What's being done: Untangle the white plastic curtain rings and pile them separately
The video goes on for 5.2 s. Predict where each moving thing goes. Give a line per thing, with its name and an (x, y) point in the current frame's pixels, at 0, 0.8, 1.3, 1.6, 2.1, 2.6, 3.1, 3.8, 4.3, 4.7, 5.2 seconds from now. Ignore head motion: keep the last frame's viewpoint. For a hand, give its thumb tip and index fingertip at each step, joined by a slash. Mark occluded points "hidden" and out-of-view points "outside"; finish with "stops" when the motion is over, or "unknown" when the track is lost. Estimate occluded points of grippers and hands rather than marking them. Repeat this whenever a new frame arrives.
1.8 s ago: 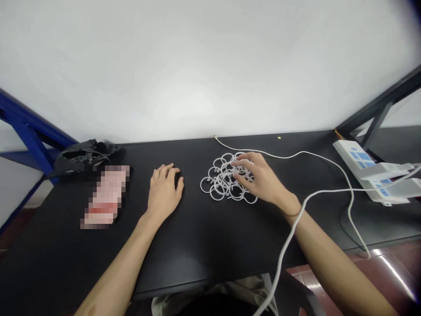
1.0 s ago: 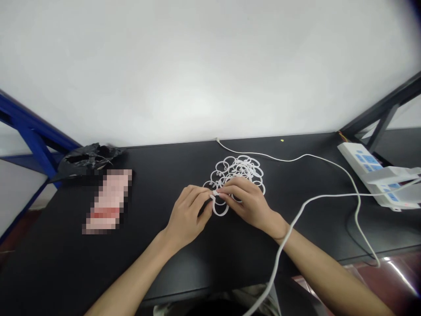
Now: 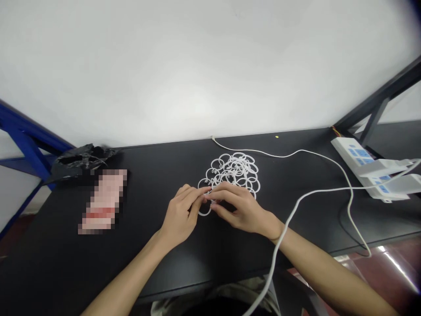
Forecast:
white plastic curtain ring: (206, 205) (205, 201) (202, 200) (201, 199) (154, 171) (146, 172) stops
white plastic curtain ring: hidden hidden hidden hidden hidden hidden (204, 194) (198, 192) (154, 165) stops
left hand: (202, 196)/(214, 189) (212, 206)/(209, 188) (208, 205)/(207, 189) (208, 205)/(207, 189) (167, 176)/(162, 161) (212, 200)/(208, 177) (209, 203)/(211, 183) (203, 196)/(204, 179) (182, 180)/(180, 166) (197, 189)/(199, 178) (198, 188)/(201, 178)
right hand: (214, 207)/(205, 199) (217, 196)/(210, 194) (217, 200)/(211, 199) (216, 199)/(208, 194) (233, 173)/(227, 166) (223, 186)/(220, 183) (218, 196)/(211, 189) (218, 192)/(210, 181) (223, 191)/(220, 185) (218, 193)/(218, 189) (219, 192)/(219, 192)

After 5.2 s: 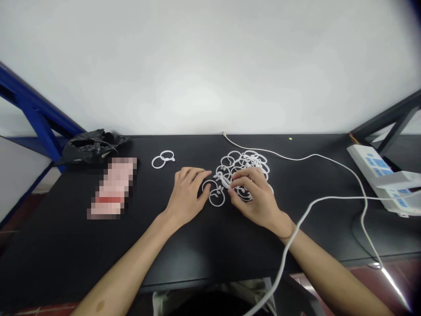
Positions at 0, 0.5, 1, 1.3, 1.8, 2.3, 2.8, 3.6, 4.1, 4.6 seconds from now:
white plastic curtain ring: (224, 181) (219, 189) (214, 198) (212, 199) (218, 192) (217, 193) (164, 164) (159, 168) stops
left hand: (208, 184)/(212, 174) (226, 198)/(224, 177) (215, 188)/(217, 207) (213, 185)/(215, 208) (223, 201)/(223, 180) (222, 199)/(221, 181) (173, 163)/(167, 149) (217, 197)/(214, 181) (216, 196)/(217, 183) (218, 202)/(214, 184)
right hand: (232, 189)/(232, 189) (227, 200)/(222, 199) (231, 199)/(221, 197) (227, 201)/(219, 197) (229, 194)/(222, 187) (229, 194)/(225, 193) (218, 206)/(218, 191) (225, 191)/(221, 189) (229, 197)/(223, 197) (227, 197)/(221, 187)

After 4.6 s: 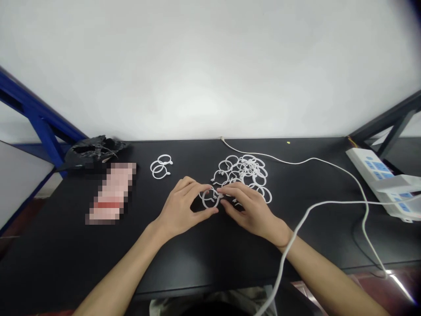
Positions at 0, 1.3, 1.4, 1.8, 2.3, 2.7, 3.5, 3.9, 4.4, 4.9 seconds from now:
white plastic curtain ring: (210, 198) (165, 172) (164, 172) (161, 175) stops
white plastic curtain ring: (207, 193) (207, 193) (207, 193) (206, 196) (207, 199) (209, 203) (158, 169) stops
white plastic curtain ring: hidden (219, 178) (219, 178) (219, 178) (219, 178) (219, 178) (218, 183) (210, 188) (207, 189) (210, 196)
left hand: (215, 207)/(211, 189) (173, 173)/(167, 155) (184, 177)/(182, 160) (210, 205)/(212, 181) (213, 208)/(214, 189) (216, 213)/(218, 195) (191, 184)/(197, 169) (203, 189)/(210, 187) (205, 191)/(210, 186) (216, 205)/(215, 210)
right hand: (224, 202)/(217, 192) (213, 203)/(215, 193) (215, 201)/(214, 197) (220, 198)/(216, 196) (217, 203)/(216, 196) (222, 202)/(222, 205) (221, 191)/(219, 188) (220, 190)/(214, 188) (212, 192)/(210, 188) (220, 199)/(213, 188)

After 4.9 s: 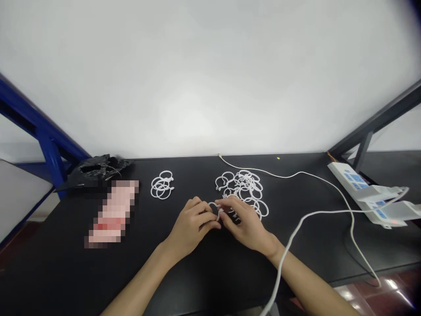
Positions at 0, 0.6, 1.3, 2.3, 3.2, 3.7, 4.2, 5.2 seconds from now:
white plastic curtain ring: (213, 211) (215, 209) (173, 181) (174, 184) stops
white plastic curtain ring: hidden hidden hidden (216, 206) (178, 188) (177, 190) stops
white plastic curtain ring: hidden hidden hidden hidden hidden (226, 206) (213, 219) (203, 203)
left hand: (218, 220)/(217, 225) (216, 217)/(216, 218) (172, 188)/(174, 185) (210, 203)/(211, 202) (182, 192)/(182, 178) (202, 202)/(202, 190) (211, 209)/(218, 206) (205, 207)/(207, 193)
right hand: (222, 214)/(215, 203) (225, 208)/(222, 208) (230, 209)/(230, 196) (226, 211)/(223, 203) (224, 210)/(228, 193) (224, 214)/(224, 199) (220, 217)/(217, 208) (222, 209)/(224, 196)

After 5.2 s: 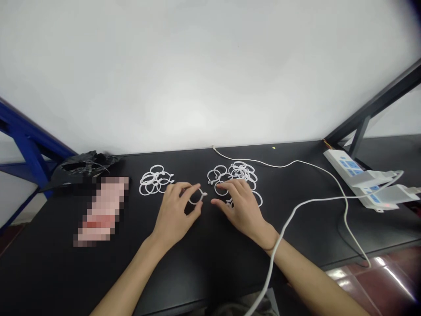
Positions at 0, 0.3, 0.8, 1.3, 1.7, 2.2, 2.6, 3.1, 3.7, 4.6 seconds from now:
white plastic curtain ring: (195, 196) (177, 181) (177, 179) (177, 179) (177, 179) (177, 179) (177, 179) (177, 179) (177, 179) hidden
white plastic curtain ring: hidden hidden (212, 193) (210, 202) (206, 204) (200, 198) (176, 187) (171, 190) stops
white plastic curtain ring: hidden hidden hidden (215, 204) (218, 207) (218, 207) (216, 208) (211, 209) (205, 204) (177, 177)
left hand: (198, 200)/(199, 185) (177, 186)/(179, 171) (203, 198)/(204, 187) (202, 197)/(207, 193) (212, 211)/(210, 192) (202, 202)/(203, 185) (183, 192)/(187, 176) (211, 214)/(214, 198) (210, 209)/(210, 194) (179, 185)/(177, 173)
right hand: (214, 200)/(217, 188) (223, 195)/(223, 194) (218, 201)/(214, 202) (219, 201)/(211, 193) (219, 201)/(214, 202) (215, 205)/(212, 194) (211, 215)/(208, 211) (213, 211)/(212, 204) (217, 204)/(210, 201) (213, 185)/(212, 185)

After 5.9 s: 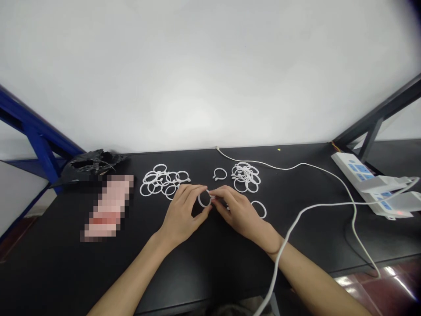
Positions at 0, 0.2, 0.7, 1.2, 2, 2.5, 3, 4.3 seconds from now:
white plastic curtain ring: (205, 198) (204, 199) (191, 188) (188, 186) (182, 184) stops
white plastic curtain ring: (220, 174) (220, 174) (220, 174) (219, 182) (206, 200) (207, 203) (207, 200) (173, 179)
left hand: (207, 202)/(208, 188) (207, 203)/(208, 190) (194, 192)/(195, 179) (194, 192)/(196, 177) (207, 207)/(209, 192) (209, 208)/(212, 191) (208, 206)/(209, 190) (212, 209)/(215, 191)
right hand: (215, 201)/(208, 194) (215, 202)/(207, 198) (218, 187)/(215, 175) (221, 188)/(215, 183) (211, 206)/(204, 197) (214, 202)/(210, 202) (213, 202)/(209, 191) (224, 188)/(219, 182)

